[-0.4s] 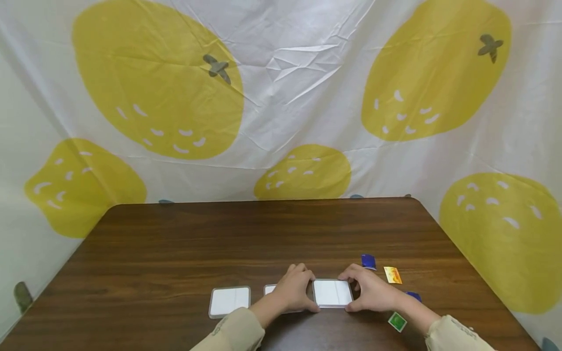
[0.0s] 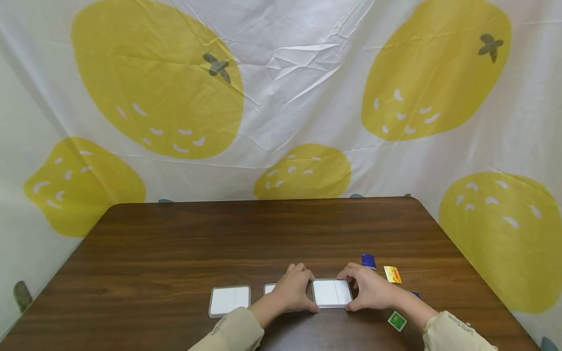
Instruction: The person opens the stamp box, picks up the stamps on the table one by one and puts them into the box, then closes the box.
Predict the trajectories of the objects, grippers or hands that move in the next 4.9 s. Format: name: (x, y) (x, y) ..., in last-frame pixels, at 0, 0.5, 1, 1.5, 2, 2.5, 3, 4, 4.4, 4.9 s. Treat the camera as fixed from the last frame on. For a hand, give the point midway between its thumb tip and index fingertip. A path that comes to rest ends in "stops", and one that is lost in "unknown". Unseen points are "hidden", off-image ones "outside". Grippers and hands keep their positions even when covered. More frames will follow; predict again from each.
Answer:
clear plastic box lid: (332, 292) (333, 291) (334, 268) (328, 257) stops
clear plastic box lid: (270, 291) (270, 291) (270, 291) (270, 291) (270, 291) (270, 291) (270, 291) (270, 291) (283, 304) (285, 304)
left hand: (317, 289) (317, 289) (317, 289) (317, 289) (317, 289) (317, 286) (297, 285) (270, 294) stops
right hand: (341, 288) (340, 286) (344, 265) (338, 251) (335, 249) (334, 248) (332, 257) (301, 283) (298, 288) (298, 292)

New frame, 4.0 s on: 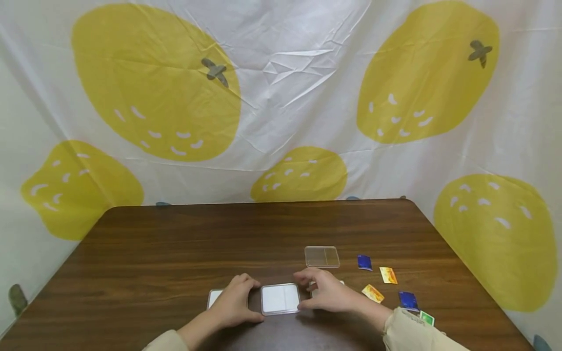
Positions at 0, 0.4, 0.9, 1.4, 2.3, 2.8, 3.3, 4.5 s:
clear plastic box lid: (280, 298) (278, 298) (280, 299) (281, 299) (280, 298) (280, 297) (279, 297) (281, 283)

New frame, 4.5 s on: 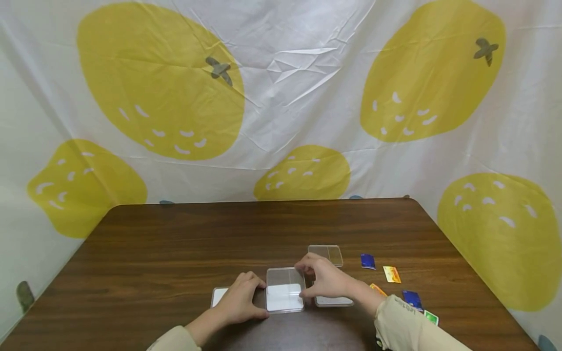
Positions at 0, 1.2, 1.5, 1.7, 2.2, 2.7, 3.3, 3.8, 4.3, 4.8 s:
clear plastic box lid: (285, 282) (283, 258) stops
clear plastic box lid: (220, 295) (220, 295) (220, 295) (220, 295) (220, 295) (220, 295) (220, 295) (232, 305) stops
left hand: (272, 293) (273, 294) (273, 293) (273, 293) (272, 291) (247, 284) (224, 293) stops
right hand: (299, 275) (295, 254) (295, 254) (295, 253) (292, 256) (288, 263) (267, 277) (253, 287) (250, 294) (250, 293)

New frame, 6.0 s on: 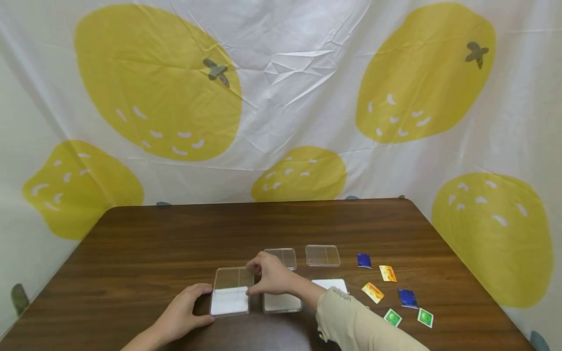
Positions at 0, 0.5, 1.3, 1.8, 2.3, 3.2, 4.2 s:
clear plastic box lid: (234, 281) (234, 265) (232, 261) stops
left hand: (222, 296) (223, 297) (223, 297) (223, 298) (223, 297) (263, 284) (315, 286)
right hand: (252, 276) (251, 261) (248, 256) (249, 255) (254, 253) (321, 266) (361, 269)

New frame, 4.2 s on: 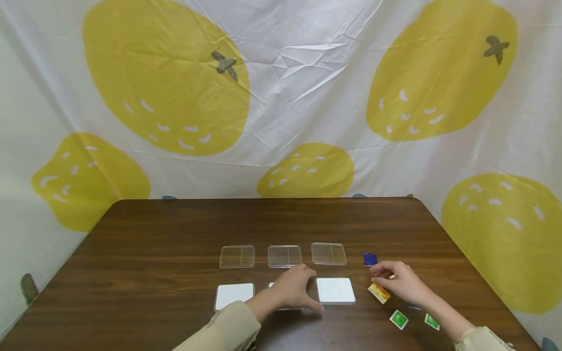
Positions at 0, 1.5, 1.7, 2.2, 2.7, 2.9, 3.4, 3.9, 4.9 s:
orange and yellow stamp: (378, 292) (378, 293) (378, 293) (377, 294) (375, 291) (375, 289) (372, 287) (365, 284) (348, 287)
right hand: (367, 269) (374, 284) (375, 283) (374, 278) (375, 276) (374, 274) (373, 273) (369, 272) (353, 274)

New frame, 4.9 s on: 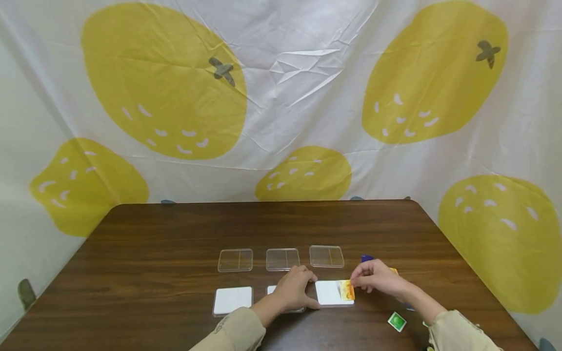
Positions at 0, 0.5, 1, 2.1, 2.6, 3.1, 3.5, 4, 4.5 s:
right hand: (351, 276) (346, 277) (346, 278) (359, 263) (383, 259) (388, 265) stops

